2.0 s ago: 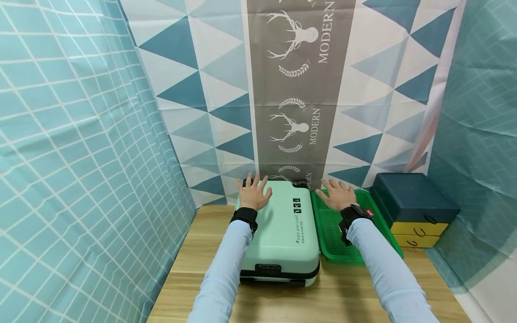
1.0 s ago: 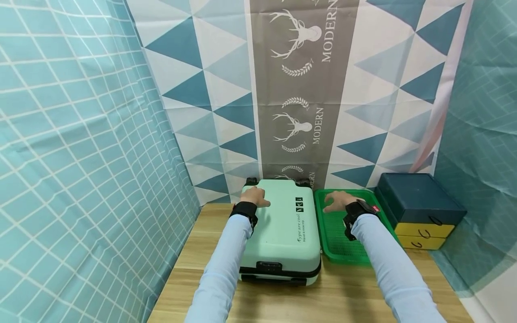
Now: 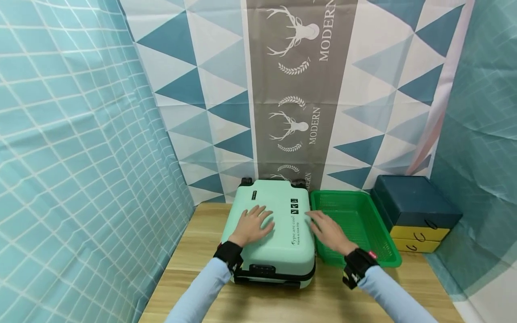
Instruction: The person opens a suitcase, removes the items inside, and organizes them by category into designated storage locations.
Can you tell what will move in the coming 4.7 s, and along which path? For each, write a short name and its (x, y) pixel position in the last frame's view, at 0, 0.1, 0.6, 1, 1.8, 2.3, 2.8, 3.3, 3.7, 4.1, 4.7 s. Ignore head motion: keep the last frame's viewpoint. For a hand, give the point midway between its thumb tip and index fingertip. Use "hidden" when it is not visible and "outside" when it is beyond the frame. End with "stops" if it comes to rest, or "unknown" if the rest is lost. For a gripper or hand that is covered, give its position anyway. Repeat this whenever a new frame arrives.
left hand: (269, 218) (269, 225) (278, 250) stops
right hand: (305, 220) (301, 228) (302, 247) (318, 264) (315, 263) (315, 263) (314, 261) (313, 262) (314, 263) stops

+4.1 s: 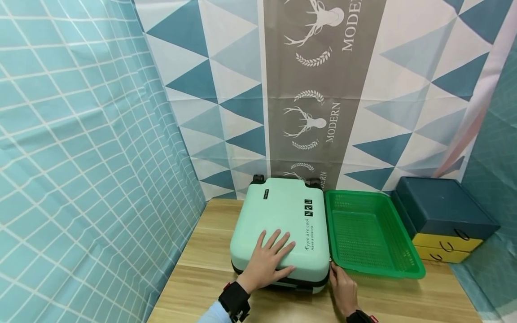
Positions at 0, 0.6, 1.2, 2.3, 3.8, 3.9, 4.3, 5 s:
right hand: (329, 271) (331, 273) (331, 271) (334, 293) (301, 292) (299, 294) (296, 298) (281, 259)

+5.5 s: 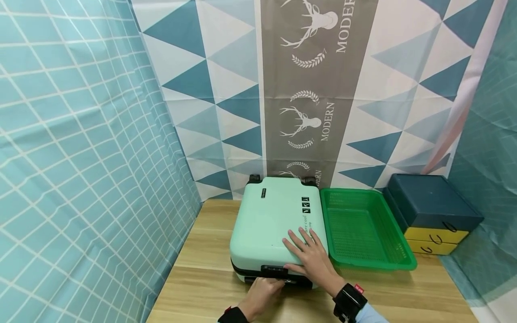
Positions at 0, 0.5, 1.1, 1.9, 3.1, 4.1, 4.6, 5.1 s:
mint green hard-shell suitcase: (279, 231) (280, 230) (280, 230) (279, 230) (277, 231) (273, 236) (271, 236) (265, 235)
left hand: (280, 292) (263, 287) (241, 283) (229, 280) (219, 275) (230, 304) (232, 303) (246, 307)
right hand: (280, 256) (280, 256) (280, 256) (280, 256) (281, 258) (292, 255) (295, 249) (302, 232)

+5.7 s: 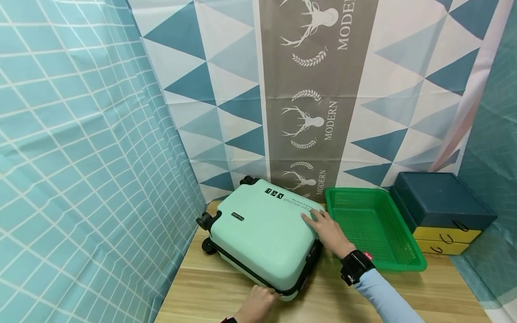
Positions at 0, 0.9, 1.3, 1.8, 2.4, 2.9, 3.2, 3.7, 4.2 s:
left hand: (269, 304) (289, 298) (297, 294) (299, 294) (299, 290) (293, 290) (282, 290) (279, 289) (258, 285)
right hand: (309, 223) (274, 245) (274, 251) (279, 251) (284, 249) stops

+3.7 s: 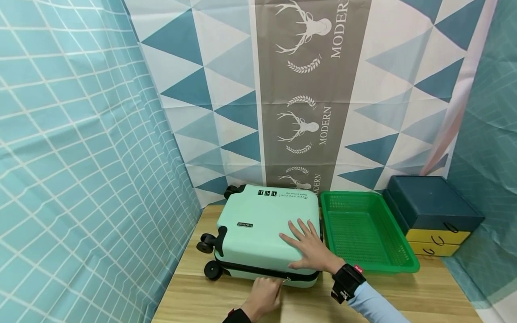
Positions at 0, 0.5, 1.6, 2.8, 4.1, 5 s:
left hand: (275, 292) (255, 289) (217, 281) (206, 275) (223, 291) (242, 299)
right hand: (280, 253) (281, 253) (281, 253) (280, 254) (299, 241) (304, 227)

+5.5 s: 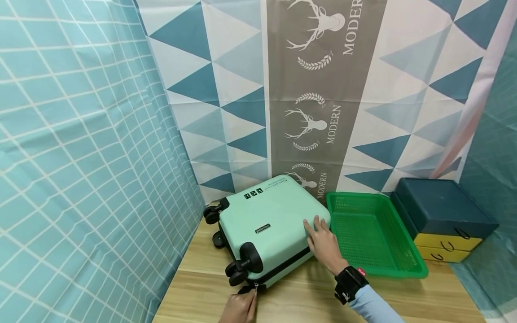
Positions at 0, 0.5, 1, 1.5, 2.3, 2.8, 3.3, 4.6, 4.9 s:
mint green hard-shell suitcase: (272, 230) (271, 230) (271, 232) (271, 232) (273, 231) (275, 232) (278, 233) (286, 235) (285, 235)
left hand: (253, 298) (266, 305) (277, 304) (285, 303) (296, 298) (293, 304) (289, 306) (264, 295) (252, 293)
right hand: (303, 230) (301, 227) (296, 229) (273, 245) (278, 249) (285, 248) (290, 249) (309, 249) (310, 249)

